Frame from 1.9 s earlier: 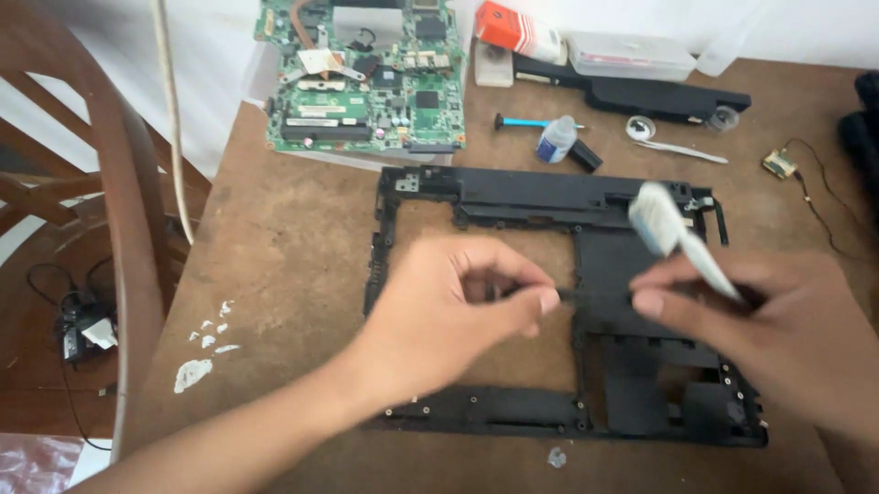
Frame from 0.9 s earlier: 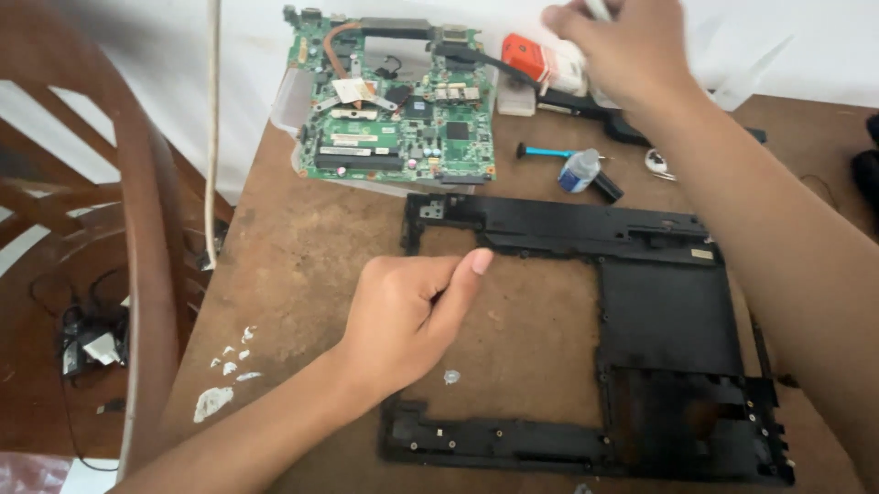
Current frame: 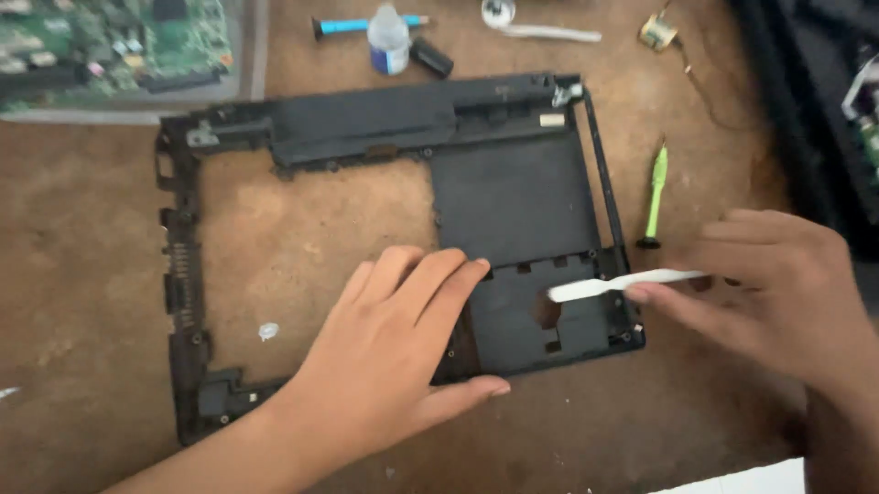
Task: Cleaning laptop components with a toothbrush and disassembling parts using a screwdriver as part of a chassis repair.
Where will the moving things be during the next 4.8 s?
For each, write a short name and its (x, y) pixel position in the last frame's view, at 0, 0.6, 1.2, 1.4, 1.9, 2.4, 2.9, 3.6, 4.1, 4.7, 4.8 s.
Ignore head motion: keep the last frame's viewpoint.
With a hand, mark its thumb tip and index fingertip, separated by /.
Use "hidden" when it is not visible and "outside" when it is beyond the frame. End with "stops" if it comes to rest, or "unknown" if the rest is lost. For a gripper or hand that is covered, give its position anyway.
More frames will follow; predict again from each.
white toothbrush: (635, 281) (663, 283) (627, 292) (628, 315) (715, 197) (616, 229) (616, 226) (674, 252) (702, 301) (690, 232) (683, 248)
left hand: (505, 391)/(477, 264) (496, 383)/(478, 264) (496, 380)/(478, 264) (496, 383)/(479, 263) (498, 379)/(514, 277) (543, 367)/(531, 315) (543, 321)/(528, 335) (559, 370)/(556, 260) stops
right hand: (632, 285)/(682, 289) (652, 299)/(676, 296) (626, 314)/(613, 305) (635, 340)/(631, 319) (716, 207)/(757, 232) (611, 262)/(656, 259) (606, 266)/(656, 260) (679, 261)/(714, 247) (698, 312)/(738, 309) (700, 234)/(745, 246) (695, 259)/(717, 244)

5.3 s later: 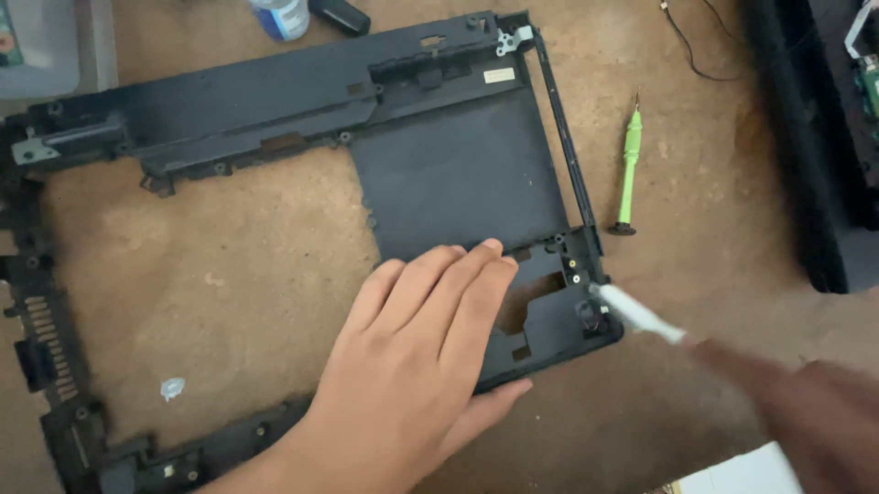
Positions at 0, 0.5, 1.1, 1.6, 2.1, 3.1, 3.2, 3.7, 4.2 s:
white toothbrush: (673, 333) (633, 280) (632, 285) (690, 302) (680, 234) (618, 229) (645, 130) (653, 95) (672, 110)
left hand: (522, 383)/(506, 268) (530, 394)/(510, 271) (531, 395)/(509, 273) (528, 394)/(508, 273) (521, 396)/(506, 273) (528, 403)/(504, 262) (528, 402)/(505, 262) (528, 396)/(500, 259) (524, 395)/(500, 262)
right hand: (720, 461)/(683, 332) (765, 390)/(698, 318) (733, 365)/(665, 304) (726, 317)/(698, 312) (692, 220)/(670, 207) (622, 210)/(613, 208) (632, 156)/(617, 150) (622, 116)/(637, 81) (660, 123)/(677, 89)

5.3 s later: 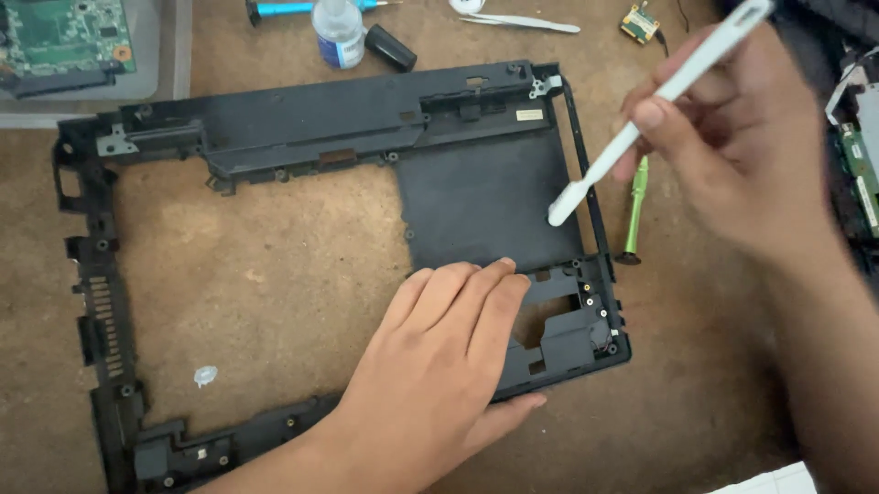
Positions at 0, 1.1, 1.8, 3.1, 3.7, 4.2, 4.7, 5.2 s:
white toothbrush: (651, 113) (655, 84) (694, 88) stops
small clear bottle with blue label: (338, 34) (338, 34) (338, 34) (343, 3) (470, 152) (485, 168) (501, 170) (502, 167)
black bottle cap with applicator brush: (390, 48) (390, 48) (390, 48) outside (569, 123) (567, 209) (573, 207) (566, 185)
left hand: (542, 405)/(520, 284) (550, 402)/(524, 277) (359, 184)/(327, 118) (343, 46)/outside (463, 186)/(480, 106) (462, 160)/(481, 123) (476, 122)/(477, 139) (476, 143)/(469, 145)
right hand: (653, 93)/(688, 64) (641, 86)/(661, 63) (499, 53)/(485, 22) outside (564, 159)/(564, 70) (628, 245)/(584, 233) (601, 223)/(604, 177) (607, 193)/(600, 165)

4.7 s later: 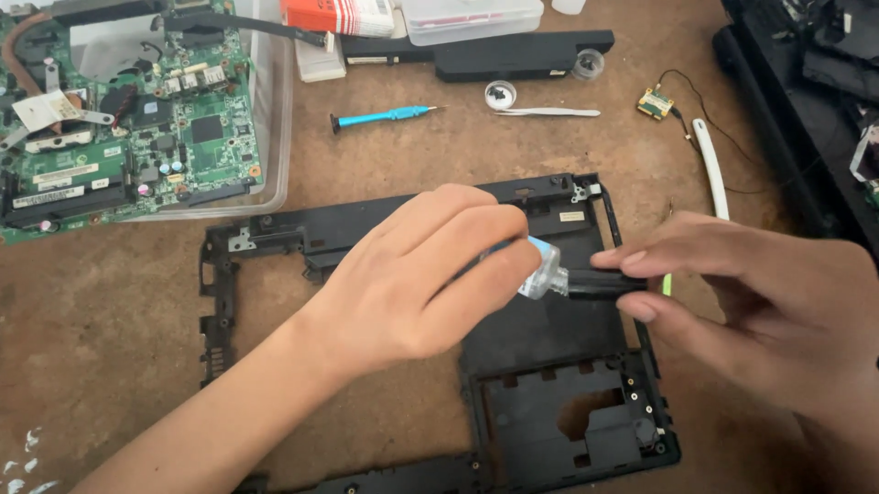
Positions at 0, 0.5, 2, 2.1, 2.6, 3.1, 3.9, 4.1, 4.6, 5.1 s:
small clear bottle with blue label: (540, 270) (541, 268) (426, 167) (425, 167) (417, 162) stops
black bottle cap with applicator brush: (604, 284) (597, 265) (637, 274) (616, 283) (622, 293) (613, 280) (671, 252) (712, 225) (703, 229) (710, 224)
left hand: (521, 239)/(522, 250) (521, 255)/(516, 253) (430, 191)/(423, 154) (430, 188)/(422, 156) (417, 178)/(411, 137) (568, 456)/(547, 385) (585, 459)/(562, 331) (615, 412)/(605, 300) (615, 400)/(591, 306) (595, 394)/(600, 300)
right hand: (628, 301)/(626, 267) (631, 276)/(622, 257) (634, 302)/(615, 270) (612, 306)/(601, 281) (617, 308)/(609, 287) (615, 290)/(611, 277) (660, 272)/(659, 234) (692, 241)/(697, 203) (687, 247)/(685, 207) (691, 240)/(689, 205)

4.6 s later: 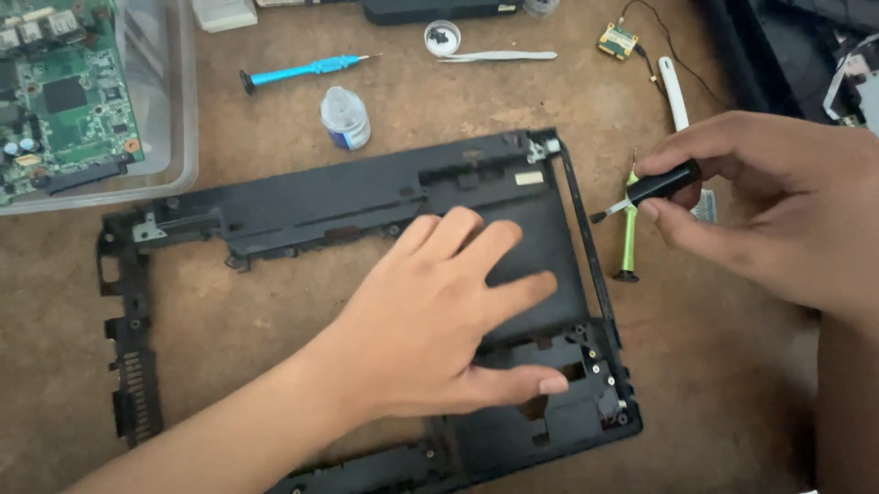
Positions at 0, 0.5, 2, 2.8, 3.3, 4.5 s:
black bottle cap with applicator brush: (662, 182) (670, 177) (580, 263) (599, 204) (603, 206) (347, 75)
left hand: (562, 383)/(541, 277) (548, 371)/(552, 268) (507, 344)/(511, 264) (553, 390)/(557, 270) (547, 391)/(556, 271) (337, 146)/(320, 110)
right hand: (644, 204)/(641, 159) (648, 196)/(646, 155) (583, 265)/(566, 249) (589, 223)/(571, 205) (590, 226)/(572, 206) (340, 85)/(310, 88)

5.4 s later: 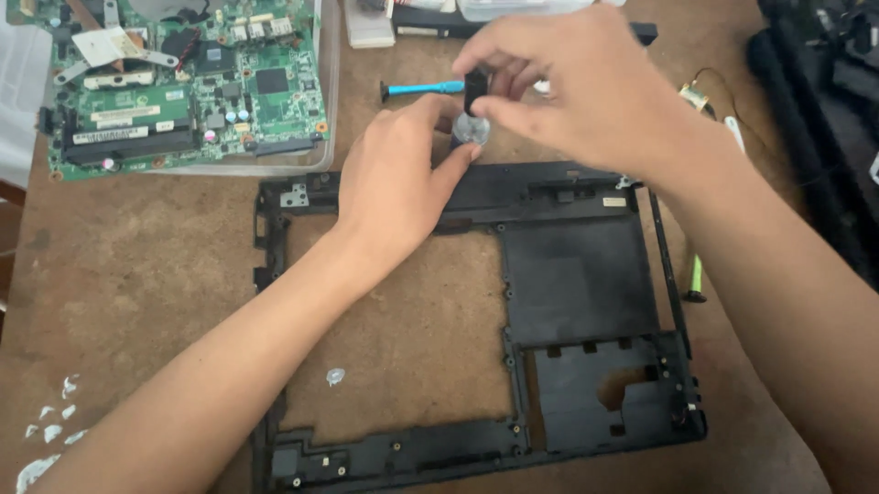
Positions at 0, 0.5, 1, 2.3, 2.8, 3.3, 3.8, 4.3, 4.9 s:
white toothbrush: (735, 134) (735, 134) (820, 187) (620, 227) (677, 212) (659, 212) (623, 210) (731, 178) (740, 224)
small clear bottle with blue label: (470, 132) (453, 121) stops
left hand: (469, 149)/(459, 117) (452, 140)/(442, 108) (587, 396)/(585, 320) (567, 376)/(580, 328) (570, 374)/(578, 335) (566, 386)/(582, 330) (568, 398)/(580, 331) (566, 400)/(583, 330) (573, 372)/(579, 348)
right hand: (481, 112)/(462, 82) (706, 136)/(721, 129) (785, 214)/(761, 179) (637, 264)/(619, 231) (727, 284)/(645, 233) (715, 277)/(649, 238) (672, 251)/(609, 230) (735, 223)/(705, 196) (729, 249)/(700, 229)

